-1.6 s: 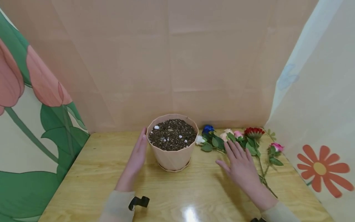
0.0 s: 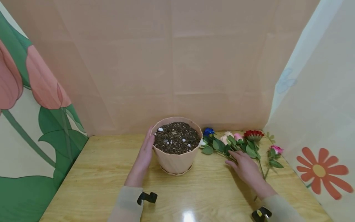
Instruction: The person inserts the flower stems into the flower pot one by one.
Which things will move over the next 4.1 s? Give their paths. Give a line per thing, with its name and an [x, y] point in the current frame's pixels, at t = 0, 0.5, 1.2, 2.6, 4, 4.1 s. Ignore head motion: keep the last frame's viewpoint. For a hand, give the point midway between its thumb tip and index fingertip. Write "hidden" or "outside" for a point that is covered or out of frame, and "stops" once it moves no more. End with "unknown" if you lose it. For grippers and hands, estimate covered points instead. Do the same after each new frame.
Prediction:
white rose: [206, 147] [206, 147] [210, 145] [232, 110] [199, 74] [194, 76]
right hand: [234, 157] [233, 158] [234, 156] [235, 128] [201, 99] [197, 100]

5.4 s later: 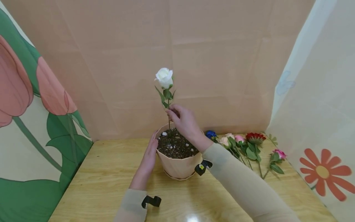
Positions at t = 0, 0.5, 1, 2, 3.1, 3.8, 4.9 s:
white rose: [168, 94] [170, 96] [167, 101] [169, 99] [173, 100] [168, 96] [169, 99]
right hand: [173, 112] [175, 115] [172, 118] [173, 117] [173, 118] [174, 119] [173, 122]

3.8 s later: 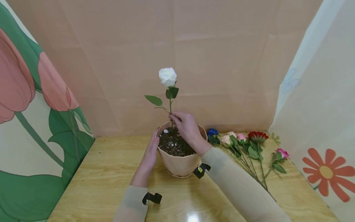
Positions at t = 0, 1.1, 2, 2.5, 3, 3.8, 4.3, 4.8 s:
right hand: [175, 117] [175, 120] [187, 114] [211, 117] [231, 133] [241, 158] [241, 161] [241, 163]

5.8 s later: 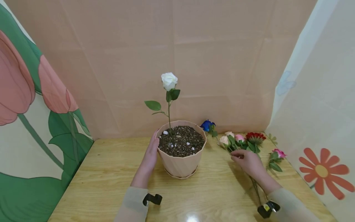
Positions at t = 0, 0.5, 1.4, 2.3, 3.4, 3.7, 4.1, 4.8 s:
blue rose: [211, 130] [218, 117] [226, 92] [215, 69] [189, 80] [186, 82] [185, 84] [184, 87]
right hand: [238, 156] [237, 146] [230, 127] [214, 107] [190, 110] [189, 112] [188, 113] [187, 117]

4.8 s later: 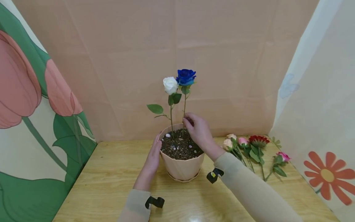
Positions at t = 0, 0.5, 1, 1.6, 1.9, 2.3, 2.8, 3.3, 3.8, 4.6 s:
right hand: [189, 120] [190, 121] [189, 123] [189, 124] [189, 123] [189, 121] [190, 120] [205, 118] [226, 121] [249, 140]

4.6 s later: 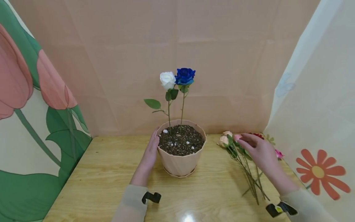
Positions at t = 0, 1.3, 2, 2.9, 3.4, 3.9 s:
peach rose: [230, 137] [230, 137] [230, 139] [229, 128] [234, 119] [237, 108]
right hand: [246, 137] [247, 159] [246, 160] [247, 153] [246, 146] [243, 136]

